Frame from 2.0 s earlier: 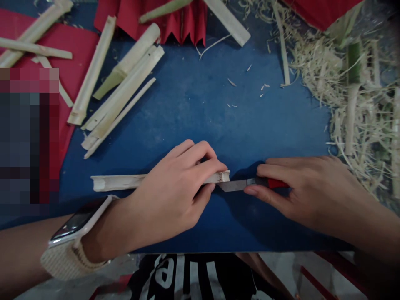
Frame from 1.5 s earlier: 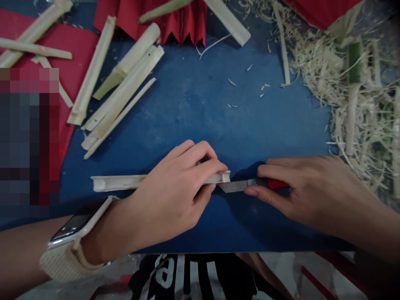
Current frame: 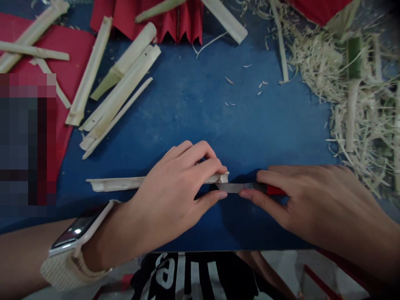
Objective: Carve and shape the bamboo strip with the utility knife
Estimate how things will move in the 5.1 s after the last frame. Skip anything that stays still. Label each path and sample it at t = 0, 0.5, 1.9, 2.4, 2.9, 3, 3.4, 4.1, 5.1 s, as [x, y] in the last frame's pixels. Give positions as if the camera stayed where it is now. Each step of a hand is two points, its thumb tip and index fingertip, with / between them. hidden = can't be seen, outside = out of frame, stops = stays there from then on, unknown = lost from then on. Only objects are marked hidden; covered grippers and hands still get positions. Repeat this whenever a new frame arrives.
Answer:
red-handled utility knife: [269, 189] [268, 187] [266, 182] [273, 182] [273, 182] [273, 183] [272, 186] [268, 181] [269, 172]
right hand: [243, 189]/[267, 196] [242, 186]/[265, 192] [239, 181]/[267, 184] [247, 183]/[269, 183] [249, 187]/[263, 182] [247, 186]/[263, 184] [247, 187]/[271, 193] [238, 180]/[267, 185] [239, 182]/[262, 172]

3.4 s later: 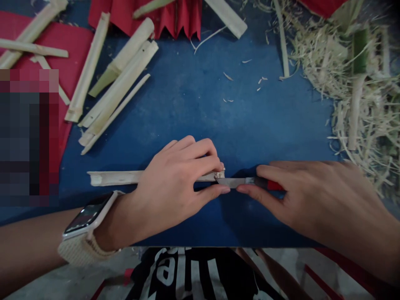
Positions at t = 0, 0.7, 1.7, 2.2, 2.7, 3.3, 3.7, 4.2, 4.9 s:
red-handled utility knife: [269, 183] [266, 179] [266, 170] [286, 161] [280, 166] [276, 169] [272, 169] stops
left hand: [224, 184]/[217, 175] [224, 179]/[216, 175] [221, 180]/[217, 173] [216, 173]/[222, 172] [213, 178]/[217, 167] [220, 173]/[229, 163] [217, 172]/[227, 165] [218, 174]/[225, 164] [217, 173]/[228, 164]
right hand: [243, 185]/[269, 191] [235, 178]/[265, 183] [235, 179]/[260, 170] [259, 166]/[288, 164] [267, 171]/[256, 168] [265, 167]/[235, 164] [263, 169]/[233, 165] unknown

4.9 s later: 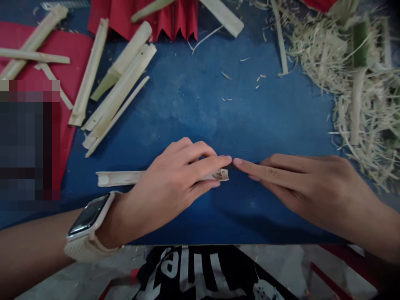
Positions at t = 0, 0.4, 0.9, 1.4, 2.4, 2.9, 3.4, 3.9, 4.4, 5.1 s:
red-handled utility knife: [272, 168] [272, 173] [269, 165] [268, 167] [266, 162] [272, 161] [270, 165] [277, 164] [276, 165] [272, 161]
left hand: [218, 172]/[229, 162] [221, 174]/[231, 163] [219, 170]/[228, 164] [222, 171]/[230, 166] [218, 168]/[221, 173] [217, 170]/[228, 168] [222, 170]/[230, 169] stops
right hand: [259, 170]/[235, 165] [259, 178]/[233, 167] [256, 166]/[233, 164] [256, 168]/[230, 163] [250, 163]/[229, 165] [259, 163]/[230, 167] [255, 175]/[229, 169] [269, 166]/[236, 166] [269, 171]/[236, 167] [258, 172]/[228, 167]

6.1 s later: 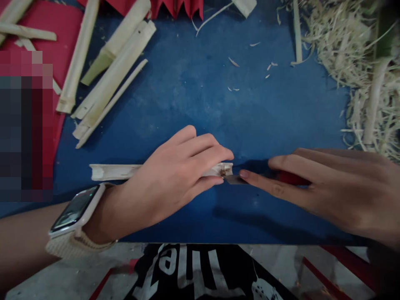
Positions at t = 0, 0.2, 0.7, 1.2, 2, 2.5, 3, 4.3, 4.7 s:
pale split bamboo strip: [162, 171] [161, 171] [161, 171] [161, 171] [140, 140] [137, 149] [95, 128] [149, 166] [161, 181]
red-handled utility knife: [288, 178] [288, 173] [285, 164] [290, 160] [318, 152] [318, 157] [309, 157] [276, 153] [280, 173]
left hand: [226, 166]/[230, 161] [228, 166]/[230, 162] [226, 165]/[224, 174] [225, 167]/[225, 171] [200, 123]/[215, 115] [173, 132]/[215, 123] [145, 97]/[173, 82] [203, 169]/[205, 170] [211, 187]/[206, 198]
right hand: [290, 172]/[241, 170] [293, 171]/[240, 169] [268, 165]/[243, 168] [284, 161]/[241, 166] [289, 136]/[271, 133] [276, 147]/[260, 145] [290, 147]/[259, 138] [261, 160]/[245, 160] [260, 183]/[246, 182]

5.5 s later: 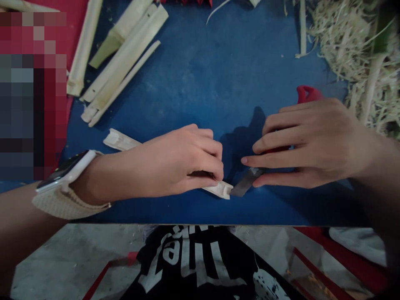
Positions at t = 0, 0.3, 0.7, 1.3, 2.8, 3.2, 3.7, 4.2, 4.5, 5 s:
red-handled utility knife: [273, 150] [268, 150] [268, 149] [268, 147] [268, 146] [267, 146] [277, 143] [286, 140] [266, 139] [258, 133]
left hand: [218, 175]/[212, 188] [215, 178]/[211, 188] [214, 178]/[209, 189] [212, 183]/[210, 188] [211, 185]/[202, 189] [209, 183]/[200, 189] [209, 184]/[201, 190] [208, 187]/[200, 193] [212, 184]/[201, 191] [209, 181]/[198, 190]

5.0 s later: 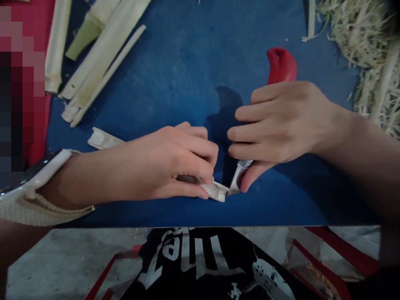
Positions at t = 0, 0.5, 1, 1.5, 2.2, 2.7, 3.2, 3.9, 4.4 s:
red-handled utility knife: [258, 129] [256, 131] [258, 132] [257, 134] [257, 134] [257, 134] [258, 135] [256, 138] [261, 134]
left hand: [206, 181]/[194, 191] [205, 182]/[193, 192] [205, 184]/[191, 191] [204, 184]/[192, 191] [205, 184]/[195, 189] [204, 184]/[190, 190] [205, 183]/[191, 191] [199, 184]/[186, 186] [199, 181]/[186, 186]
right hand: [236, 189]/[247, 145] [236, 191]/[242, 146] [236, 193]/[251, 149] [236, 194]/[246, 150] [234, 190]/[252, 150] stops

